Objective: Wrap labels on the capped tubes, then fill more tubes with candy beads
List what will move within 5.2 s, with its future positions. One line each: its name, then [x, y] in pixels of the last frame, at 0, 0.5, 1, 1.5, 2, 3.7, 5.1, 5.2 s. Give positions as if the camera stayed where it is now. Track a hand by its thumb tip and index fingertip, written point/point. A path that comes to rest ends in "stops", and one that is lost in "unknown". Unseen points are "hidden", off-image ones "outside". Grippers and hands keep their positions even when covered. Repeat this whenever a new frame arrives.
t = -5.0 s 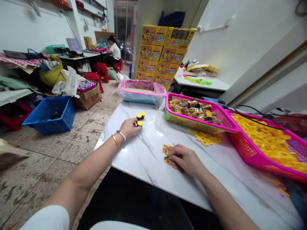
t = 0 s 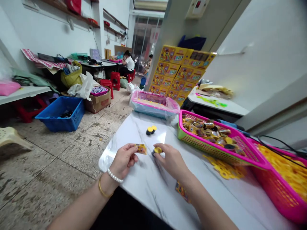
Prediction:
black tube with yellow cap: [157, 151] [162, 163] [187, 217] [146, 147] [146, 148] [174, 144] [170, 145] [170, 146]
yellow printed label sleeve: [141, 149] [140, 152] [141, 153] [138, 148] [140, 149] [170, 144] [167, 145] [167, 146]
left hand: [141, 147]/[137, 148] [141, 150]/[138, 152] [140, 148]/[139, 152] [139, 145]/[137, 147] [138, 145]/[137, 149] [172, 140]/[166, 143] [174, 139]/[165, 145] [172, 137]/[165, 147]

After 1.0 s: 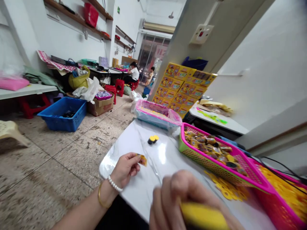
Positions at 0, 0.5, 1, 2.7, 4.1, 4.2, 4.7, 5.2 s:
black tube with yellow cap: [202, 218] [149, 154] [149, 155] [173, 155] [170, 155] [170, 156] [170, 157] [167, 156]
yellow printed label sleeve: [142, 160] [139, 155] [141, 155] [171, 153] [168, 154] [168, 155] [169, 155] [166, 156]
left hand: [142, 155]/[140, 158] [141, 151]/[139, 153] [139, 151]/[138, 155] [174, 149]/[167, 152] [175, 149]/[166, 154] [173, 146]/[166, 156] stops
right hand: [192, 207]/[160, 183] [152, 154]/[151, 151] [149, 155]/[153, 154] [176, 158]/[174, 153] [172, 153]/[169, 156] [172, 156]/[169, 151] [173, 159]/[173, 155] [171, 158]/[171, 153]

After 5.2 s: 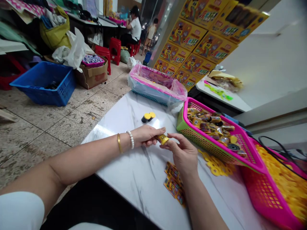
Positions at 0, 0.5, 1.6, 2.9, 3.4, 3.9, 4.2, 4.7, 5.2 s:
black tube with yellow cap: [163, 139] [165, 140] [166, 139] [165, 138] [162, 140] [163, 138] [165, 135] [167, 135] [167, 133]
yellow printed label sleeve: [161, 138] [164, 139] [165, 138] [164, 138] [161, 140] [163, 137] [164, 134] [165, 133] [166, 131]
left hand: [171, 127]/[162, 140] [171, 127]/[164, 141] [173, 132]/[167, 136] [170, 127]/[162, 141] [169, 128]/[160, 143] [170, 127]/[160, 140] [172, 129]/[162, 135] [173, 136]/[166, 135] [171, 136]/[170, 127]
right hand: [167, 140]/[168, 135] [169, 142]/[171, 138] [170, 141]/[173, 139] [170, 140]/[173, 138] [164, 141]/[166, 139] [161, 142]/[166, 129] [161, 139]/[168, 135] [168, 136]/[166, 135] [169, 135]/[166, 135]

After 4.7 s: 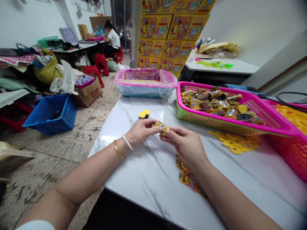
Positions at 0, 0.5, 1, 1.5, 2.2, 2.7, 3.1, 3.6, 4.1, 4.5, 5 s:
black tube with yellow cap: [163, 129] [162, 127] [160, 132] [163, 128] [164, 128] [163, 134] [160, 136] hidden hidden hidden hidden
black tube with yellow cap: [142, 116] [142, 116] [142, 116] [142, 116] [142, 116] [142, 116] [142, 116] [142, 116] [140, 117] [162, 136] [157, 140]
yellow printed label sleeve: [161, 127] [161, 125] [158, 130] [160, 125] [162, 129] [162, 135] [158, 136] hidden hidden hidden hidden
left hand: [166, 128]/[163, 129] [165, 129]/[165, 120] [164, 135]/[163, 129] [167, 127]/[163, 125] [167, 125]/[162, 127] [165, 130]/[162, 128] [165, 124]/[159, 129] [146, 120]/[136, 111] [143, 120]/[139, 116] [160, 141]/[159, 138] [169, 135]/[164, 131]
right hand: [164, 130]/[164, 129] [165, 128]/[164, 129] [162, 130]/[160, 131] [161, 133]/[163, 129] [162, 134]/[165, 128] [163, 131]/[166, 130] [159, 132]/[160, 131] [213, 118]/[212, 118] [184, 155]/[186, 155] [188, 171]/[185, 169] [188, 170]/[188, 174]

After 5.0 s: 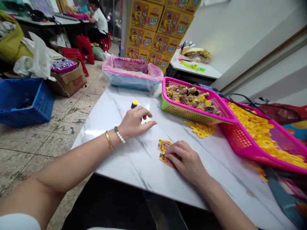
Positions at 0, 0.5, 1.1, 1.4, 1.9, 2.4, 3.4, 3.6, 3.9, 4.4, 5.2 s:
black tube with yellow cap: [148, 121] [148, 121] [151, 123] [152, 124] [153, 124] [165, 113] [158, 119] [156, 120] [154, 120] [153, 122] [152, 123]
yellow printed label sleeve: [166, 158] [156, 122] [159, 121] [157, 119] [147, 113] [149, 115] [149, 119] [151, 121] [151, 120] [151, 122] [150, 123]
left hand: [155, 122]/[151, 119] [155, 121]/[153, 125] [156, 116]/[156, 124] [159, 121]/[159, 121] [146, 110]/[146, 112] [146, 114]/[147, 115] [158, 116]/[153, 119] [158, 122]/[154, 121] [158, 119]/[155, 119] [156, 123]/[153, 121] [159, 119]/[150, 125]
right hand: [169, 151]/[168, 154] [154, 120]/[157, 116] [163, 116]/[159, 126] [157, 121]/[157, 131] [152, 127]/[153, 122] [168, 116]/[165, 114] [156, 125]/[159, 117] [157, 126]/[159, 115] [156, 127]/[157, 121] [155, 128]/[157, 122] [153, 127]/[155, 123]

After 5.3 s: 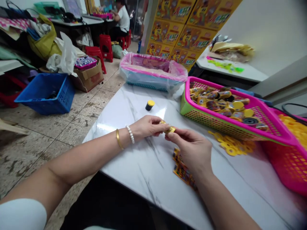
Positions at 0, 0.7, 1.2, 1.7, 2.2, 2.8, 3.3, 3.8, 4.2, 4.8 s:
black tube with yellow cap: [150, 105] [150, 105] [151, 107] [168, 128] [171, 126] [171, 126] [173, 127] [175, 128] [176, 129] [179, 126]
yellow printed label sleeve: [166, 127] [164, 133] hidden hidden hidden hidden hidden hidden hidden hidden
yellow printed label sleeve: hidden hidden [180, 157] [176, 156] [176, 166] [175, 136] [183, 130] [174, 126] [163, 120] [165, 123]
left hand: [178, 127]/[167, 131] [175, 117]/[165, 135] [153, 113]/[152, 103] [165, 132]/[167, 118] [175, 131]/[168, 133] [176, 136]/[171, 135] [179, 125]/[177, 132] [177, 122]/[168, 127] [165, 119]/[163, 120] [163, 121]/[164, 121]
right hand: [168, 132]/[170, 130] [167, 136]/[169, 131] [189, 126]/[192, 121] [175, 155]/[177, 157] [176, 163]/[174, 167] [176, 136]/[174, 133] [187, 126]/[183, 139] [180, 129]/[174, 124] [177, 131]/[181, 125] [182, 126]/[184, 123]

